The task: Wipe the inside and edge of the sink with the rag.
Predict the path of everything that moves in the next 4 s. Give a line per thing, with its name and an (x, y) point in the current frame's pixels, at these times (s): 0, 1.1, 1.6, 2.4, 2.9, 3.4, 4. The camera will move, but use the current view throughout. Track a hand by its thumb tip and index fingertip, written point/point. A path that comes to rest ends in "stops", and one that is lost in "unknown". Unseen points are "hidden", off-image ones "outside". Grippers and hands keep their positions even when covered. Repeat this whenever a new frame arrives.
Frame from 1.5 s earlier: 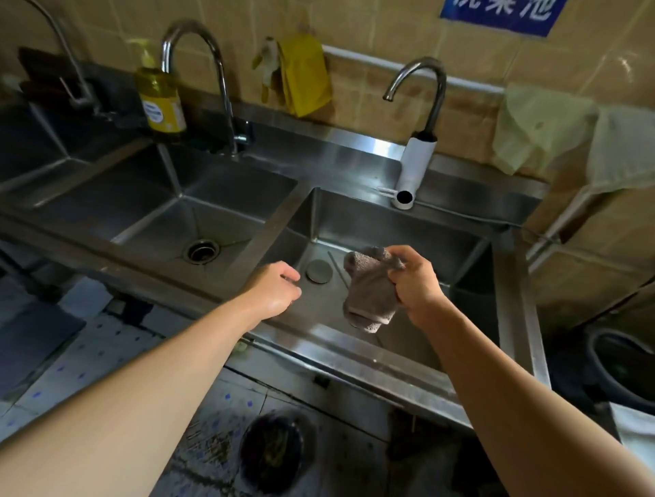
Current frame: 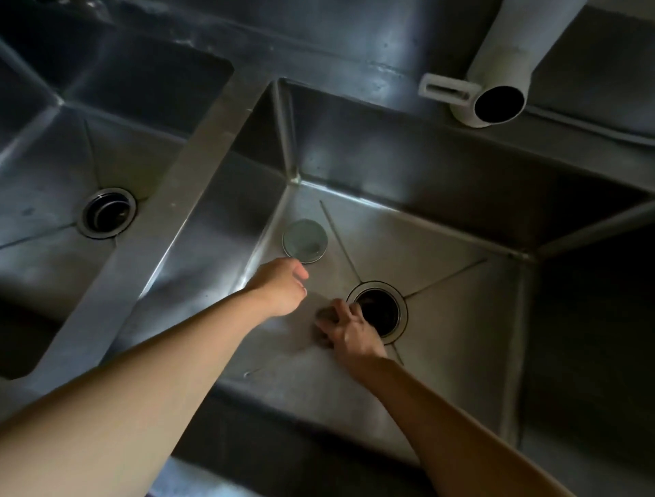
gray-brown rag: (327, 326) (270, 341) (218, 364) (225, 382) (311, 345) (342, 413) (416, 394)
left hand: (302, 288)/(306, 277) (243, 323)/(249, 306) (218, 324)/(227, 306) (217, 341)/(225, 319) (277, 327)/(284, 309) (296, 343)/(303, 325) (355, 350)/(360, 330)
right hand: (320, 330)/(316, 315) (275, 346)/(261, 333) (230, 359)/(202, 342) (227, 374)/(203, 365) (317, 341)/(302, 332) (347, 413)/(327, 401) (419, 399)/(405, 373)

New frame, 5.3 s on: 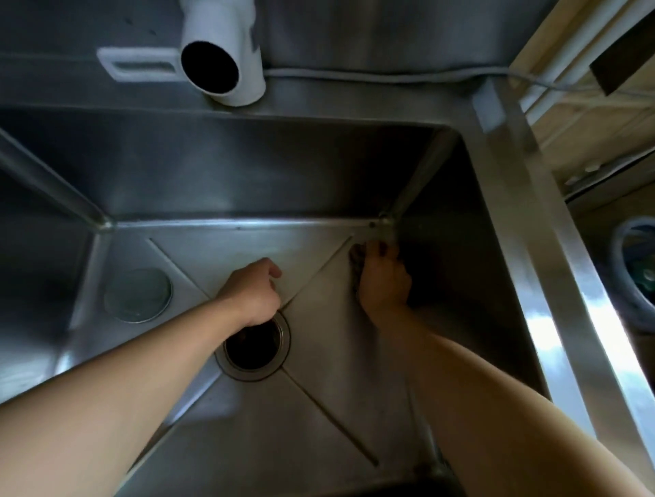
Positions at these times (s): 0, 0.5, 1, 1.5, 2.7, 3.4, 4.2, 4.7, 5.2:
gray-brown rag: (360, 262) (364, 227) (243, 278) (227, 279) (129, 250) (296, 283) (319, 304) (257, 376) (200, 375)
round gray drain cover: (138, 294) (138, 294) (141, 292) (145, 289) (109, 316) (210, 283) (257, 267) (251, 268) (251, 268)
left hand: (273, 297)/(279, 272) (268, 268)/(273, 246) (185, 289)/(189, 269) (151, 313)/(127, 275) (126, 331)/(81, 290) (226, 306)/(192, 263) (266, 289)/(246, 236) (182, 344)/(170, 288) (24, 458)/(10, 359)
right hand: (372, 259)/(374, 243) (375, 227)/(377, 220) (253, 286)/(246, 271) (240, 273)/(229, 262) (134, 254)/(123, 239) (308, 282)/(292, 270) (324, 309)/(321, 281) (266, 365)/(261, 338) (220, 388)/(210, 321)

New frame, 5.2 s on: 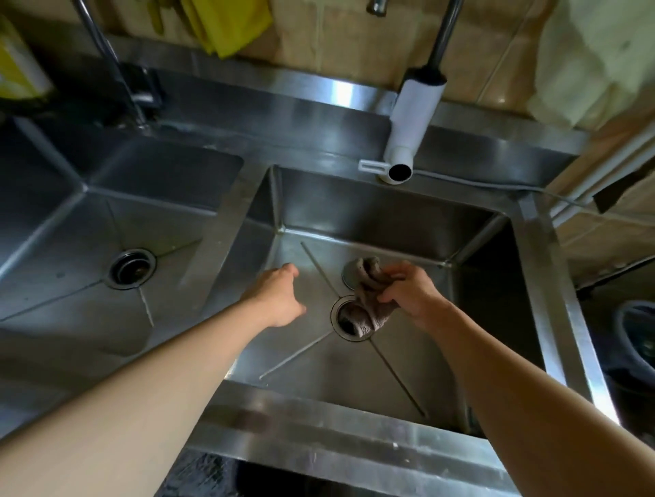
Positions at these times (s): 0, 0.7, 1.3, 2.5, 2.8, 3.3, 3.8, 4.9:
gray-brown rag: (369, 296) (379, 327) (532, 369) (598, 496) (583, 482) (464, 454) (487, 465) (494, 466)
left hand: (304, 306)/(295, 269) (280, 325)/(279, 280) (543, 391)/(512, 336) (526, 469)/(517, 423) (462, 466)/(463, 415) outside/(368, 409) outside/(344, 400) (427, 496)/(405, 404)
right hand: (381, 302)/(377, 275) (394, 324)/(407, 301) (530, 321)/(543, 328) outside/(606, 448) outside/(554, 445) outside/(431, 440) outside/(470, 463) outside/(486, 458)

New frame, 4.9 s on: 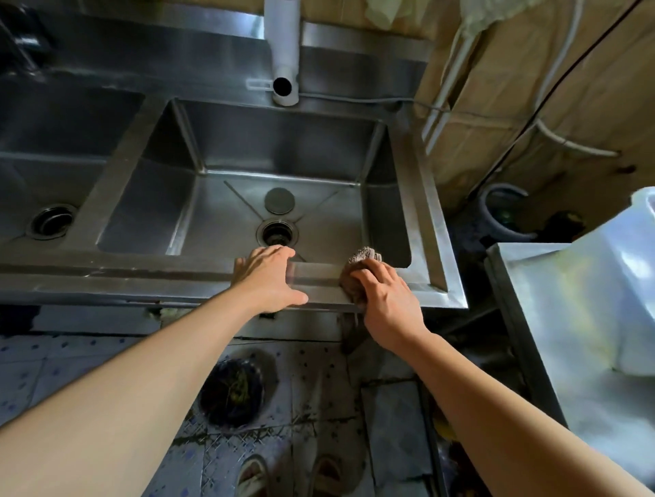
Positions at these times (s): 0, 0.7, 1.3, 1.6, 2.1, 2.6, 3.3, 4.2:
gray-brown rag: (358, 272) (431, 221) (422, 182) (415, 153) (401, 115) (385, 104) (370, 105) (341, 104)
left hand: (310, 295)/(294, 245) (377, 251)/(368, 220) (377, 190)/(373, 164) (373, 166)/(369, 142) (369, 140)/(364, 118) (350, 125)/(346, 100) (325, 128)/(325, 106) (307, 129)/(303, 103)
right hand: (365, 300)/(354, 270) (424, 245)/(418, 228) (403, 201)/(412, 178) (393, 170)/(406, 150) (382, 130)/(396, 110) (373, 116)/(377, 104) (365, 112)/(369, 107) (345, 117)/(339, 99)

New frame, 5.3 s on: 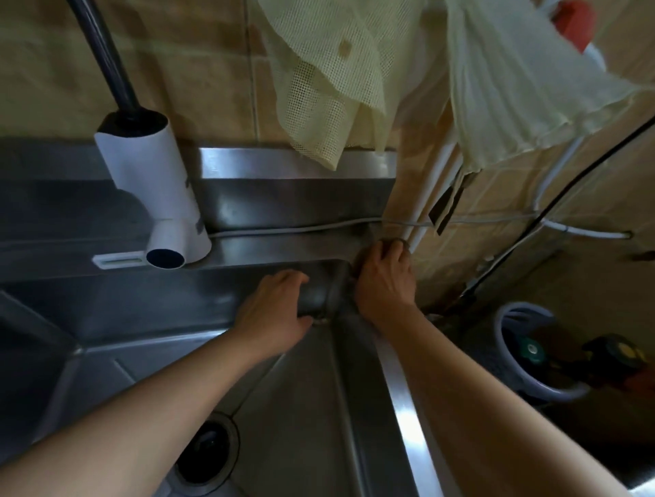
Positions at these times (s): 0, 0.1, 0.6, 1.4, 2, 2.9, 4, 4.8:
gray-brown rag: (375, 253) (366, 242) (382, 274) outside outside outside outside outside
left hand: (312, 313)/(309, 272) (309, 305)/(304, 265) (311, 342)/(308, 301) outside outside outside unknown
right hand: (356, 274)/(379, 241) (353, 259)/(373, 228) (368, 287)/(387, 265) outside outside outside unknown

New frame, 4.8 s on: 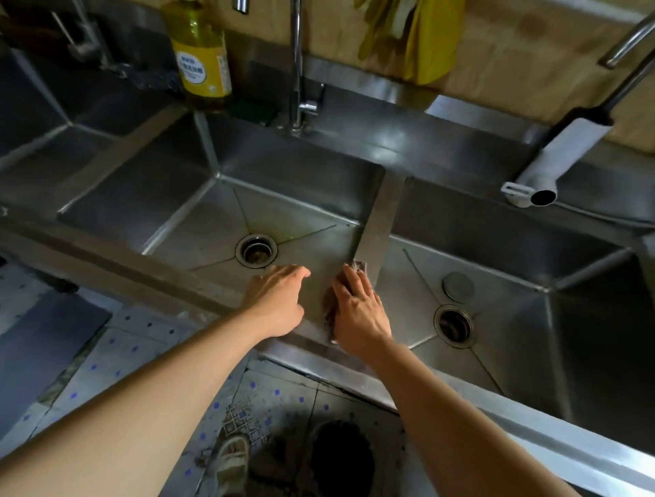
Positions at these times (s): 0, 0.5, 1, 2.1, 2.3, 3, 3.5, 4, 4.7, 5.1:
gray-brown rag: (343, 292) (355, 276) (371, 240) (378, 176) (379, 170) (475, 175) (460, 176) (467, 179) (384, 150) (360, 136)
left hand: (298, 299)/(311, 264) (312, 259)/(329, 232) (334, 237)/(352, 208) (360, 175)/(375, 158) (368, 171)/(384, 152) (410, 167)/(424, 149) (395, 167)/(406, 148) (384, 164)/(397, 145) (340, 149)/(352, 130) (316, 151)/(326, 130)
right hand: (337, 310)/(334, 272) (333, 301)/(350, 260) (348, 255)/(369, 225) (379, 174)/(393, 164) (383, 168)/(389, 161) (477, 180)/(484, 175) (454, 175)/(464, 176) (461, 178)/(472, 178) (376, 153)/(385, 148) (362, 137)/(356, 138)

